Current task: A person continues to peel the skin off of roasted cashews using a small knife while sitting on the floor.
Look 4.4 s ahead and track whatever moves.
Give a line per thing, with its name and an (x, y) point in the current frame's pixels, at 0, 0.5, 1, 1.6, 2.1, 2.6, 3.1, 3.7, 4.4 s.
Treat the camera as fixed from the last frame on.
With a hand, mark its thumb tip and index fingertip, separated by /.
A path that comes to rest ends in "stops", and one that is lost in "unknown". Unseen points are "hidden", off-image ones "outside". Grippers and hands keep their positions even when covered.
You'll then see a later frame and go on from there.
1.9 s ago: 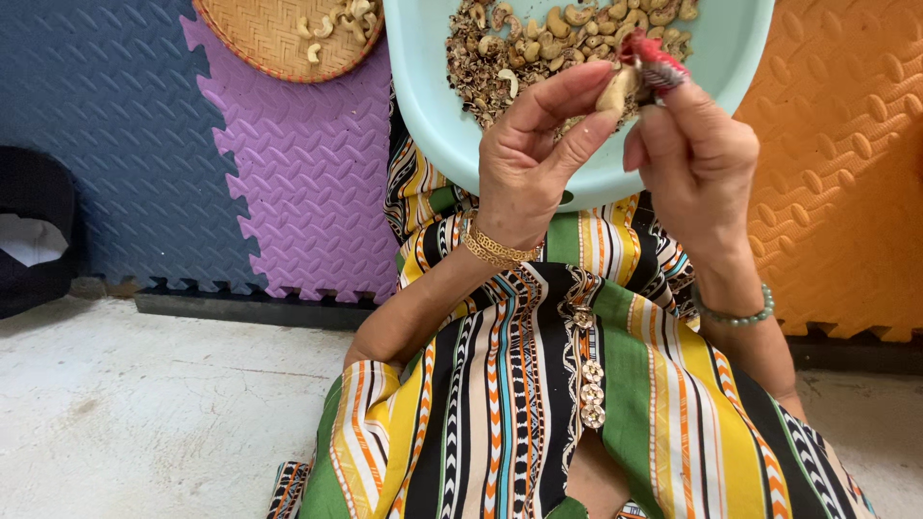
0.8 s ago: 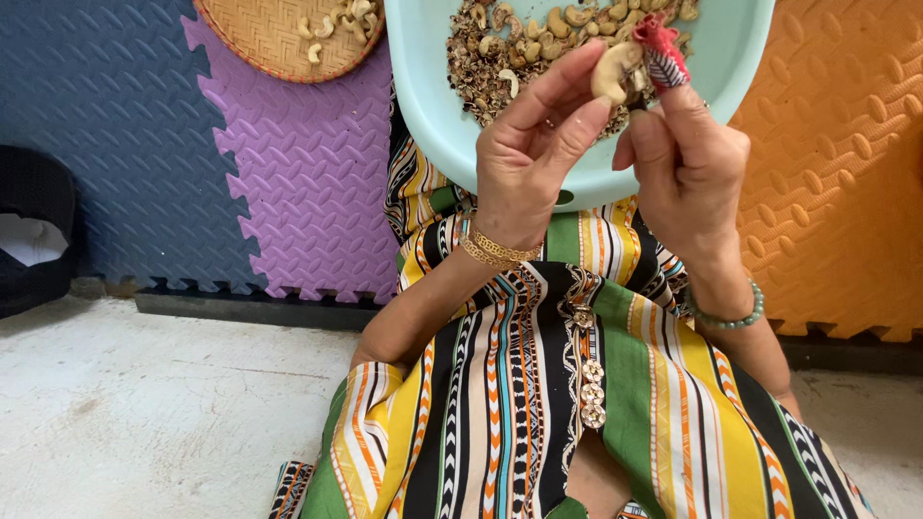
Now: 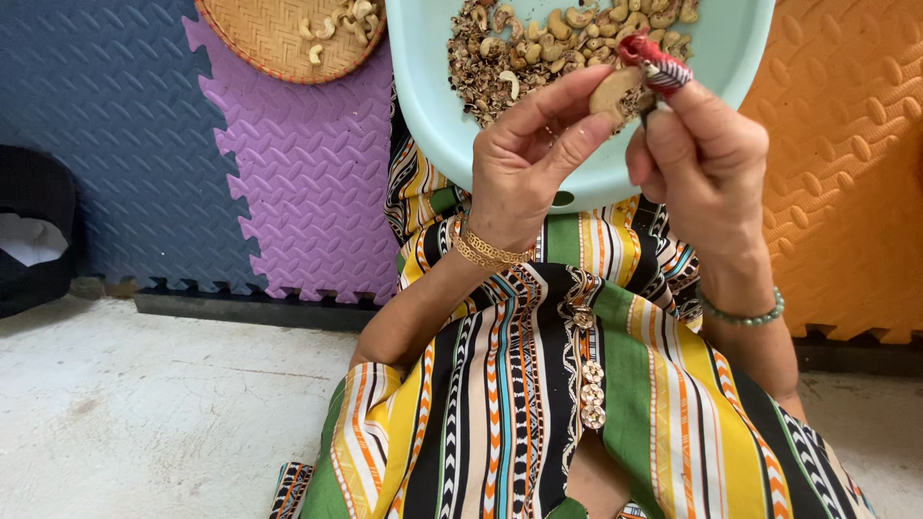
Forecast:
cashew nut: (611, 89) (609, 91) (605, 98) (612, 103) (617, 110) (615, 110) (618, 111) (614, 114) (601, 100)
small peeling knife: (646, 105) (647, 98) (631, 144) (626, 149) (629, 158) (625, 155) (630, 159) (627, 160) (627, 130)
left hand: (605, 130)/(599, 73) (599, 129)/(597, 71) (579, 126)/(599, 70) (583, 131)/(603, 76) (589, 137)/(610, 82) (585, 137)/(608, 83) (590, 140)/(612, 85) (586, 142)/(608, 87) (574, 133)/(585, 81)
right hand: (648, 113)/(642, 53) (653, 106)/(641, 58) (644, 153)/(654, 74) (639, 157)/(643, 85) (640, 169)/(645, 83) (642, 163)/(643, 98) (641, 168)/(645, 89) (640, 172)/(643, 91) (631, 140)/(627, 154)

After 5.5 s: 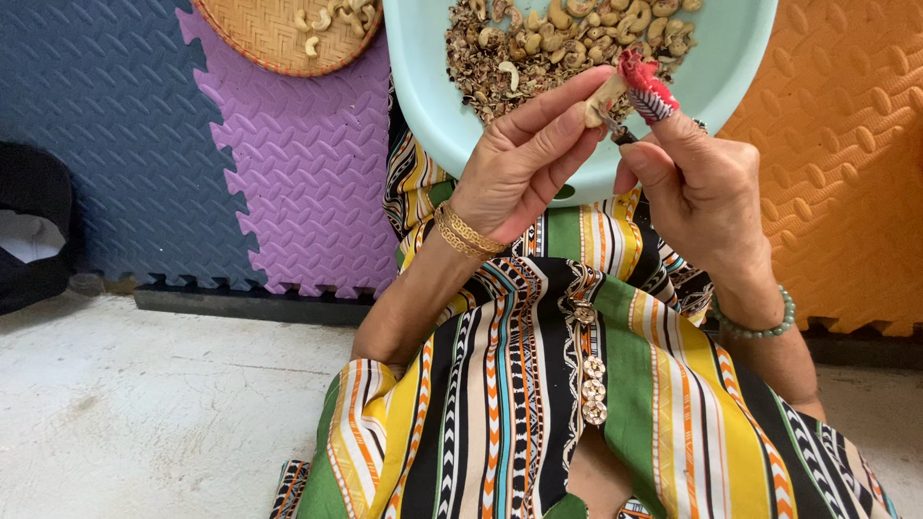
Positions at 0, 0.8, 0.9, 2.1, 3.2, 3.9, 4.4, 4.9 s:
cashew nut: (606, 97) (597, 79) (595, 79) (591, 95) (586, 107) (587, 128) (591, 118) (593, 117)
small peeling knife: (622, 134) (608, 118) (609, 119) (610, 141) (615, 134) (621, 134) (646, 114) (625, 122)
left hand: (577, 124)/(594, 74) (572, 109)/(589, 64) (573, 109)/(588, 61) (588, 137)/(591, 76) (581, 138)/(589, 82) (578, 141)/(602, 104) (571, 138)/(600, 99) (586, 132)/(604, 84)
right hand: (633, 147)/(628, 94) (621, 134)/(613, 105) (622, 132)/(610, 97) (622, 151)/(629, 74) (645, 138)/(614, 152) (636, 132)/(616, 110) (653, 122)/(634, 101) (636, 132)/(620, 119)

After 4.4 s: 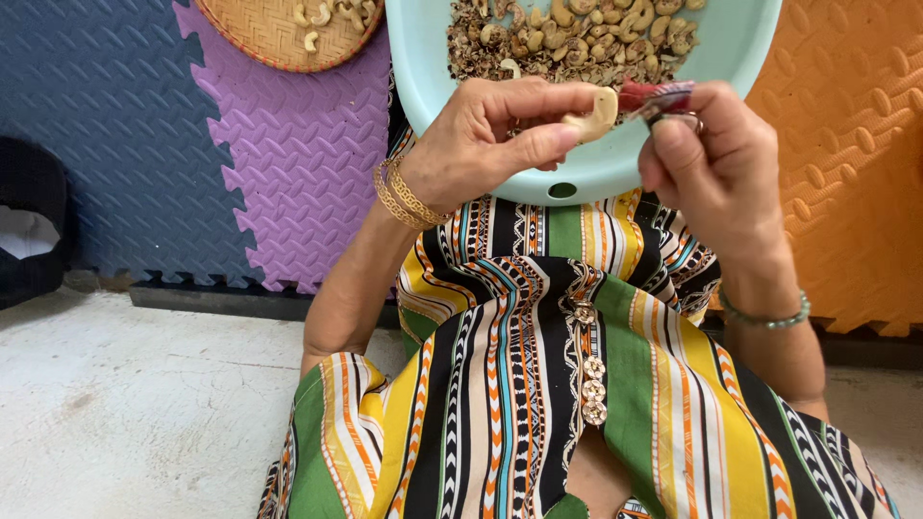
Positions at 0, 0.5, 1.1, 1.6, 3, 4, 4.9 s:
cashew nut: hidden hidden hidden hidden (626, 64) (631, 66) (631, 85)
small peeling knife: (652, 112) (630, 120) (678, 93) (661, 90) (656, 93) (656, 100) (658, 107)
left hand: (577, 136)/(607, 97) (592, 130)/(611, 82) outside outside/(531, 25) (611, 63)/(615, 43) (613, 64)/(627, 35) (614, 79)/(638, 51)
right hand: (659, 121)/(640, 99) (642, 131)/(625, 118) (685, 91)/(671, 73) (668, 93)/(658, 82) (660, 102)/(662, 46) (664, 110)/(658, 71) (667, 117)/(659, 67)

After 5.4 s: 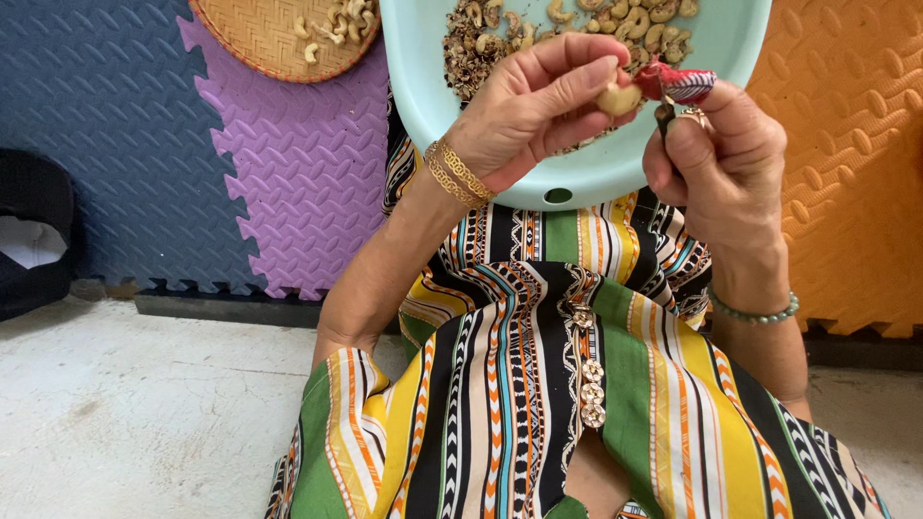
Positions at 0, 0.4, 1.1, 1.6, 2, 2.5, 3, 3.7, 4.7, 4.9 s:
cashew nut: (619, 98) (625, 76) (625, 83) (606, 80) (608, 73) (613, 72) (619, 70) (611, 85) (595, 75) (600, 85)
small peeling knife: (665, 114) (650, 119) (660, 106) (651, 122) (634, 125) (635, 117) (638, 120) (631, 123) (665, 117) (624, 135)
left hand: (604, 74)/(621, 54) (604, 78)/(622, 33) (603, 85)/(623, 47) (590, 87)/(606, 34) (595, 99)/(613, 42) (599, 100)/(612, 48) (604, 106)/(621, 50) (603, 113)/(616, 55) (578, 104)/(604, 45) (577, 103)/(604, 54)
right hand: (674, 118)/(663, 82) (657, 128)/(652, 85) (669, 114)/(656, 95) (662, 132)/(649, 95) (649, 135)/(655, 65) (645, 131)/(655, 74) (649, 128)/(628, 120) (639, 132)/(644, 77) (666, 120)/(673, 104) (636, 143)/(653, 56)

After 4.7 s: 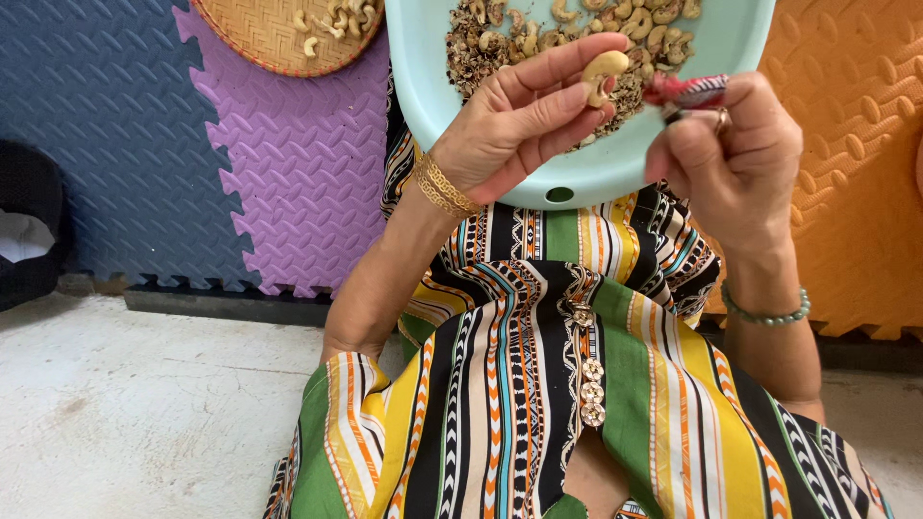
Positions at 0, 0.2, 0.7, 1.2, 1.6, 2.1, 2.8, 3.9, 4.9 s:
cashew nut: (601, 72) (606, 82) (611, 81) (610, 88) (610, 83) (615, 76) (614, 82) (619, 93) (609, 87)
small peeling knife: (671, 115) (629, 133) (628, 128) (625, 132) (627, 136) (630, 132) (637, 129) (626, 137) (628, 117)
left hand: (585, 101)/(611, 42) (583, 100)/(611, 51) (585, 97)/(611, 56) (582, 104)/(606, 62) (582, 102)/(605, 57) (587, 97)/(614, 55) (587, 107)/(608, 64) (593, 115)/(618, 72) (584, 116)/(596, 74)
right hand: (671, 118)/(679, 103) (641, 142)/(660, 55) (639, 140)/(649, 62) (632, 144)/(644, 69) (635, 147)/(659, 95) (635, 139)/(620, 144) (648, 137)/(633, 94) (635, 144)/(648, 80) (639, 121)/(626, 101)

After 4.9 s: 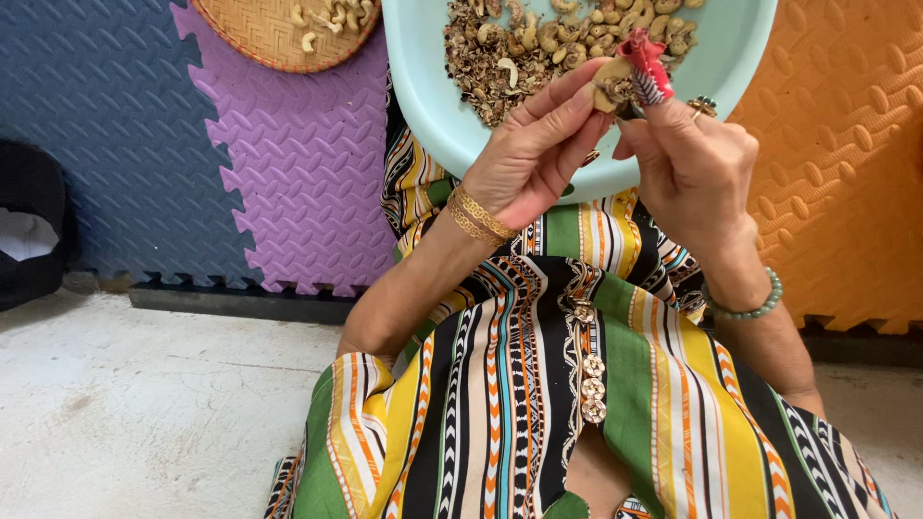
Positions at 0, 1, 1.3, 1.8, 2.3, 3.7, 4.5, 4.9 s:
cashew nut: (609, 79) (605, 74) (602, 75) (610, 76) (624, 91) (609, 90) (604, 77) (609, 69)
small peeling knife: (627, 110) (621, 111) (625, 103) (649, 115) (633, 126) (631, 111) (634, 118) (638, 122)
left hand: (583, 109)/(595, 66) (586, 99)/(592, 57) (590, 100)/(591, 57) (585, 95)/(608, 51) (601, 109)/(624, 59) (590, 105)/(613, 63) (596, 102)/(615, 54) (599, 95)/(626, 42)
right hand: (639, 114)/(626, 93) (628, 121)/(631, 79) (655, 111)/(625, 108) (658, 118)/(649, 62) (642, 137)/(654, 70) (638, 120)/(622, 96) (643, 127)/(630, 129) (650, 129)/(633, 85)

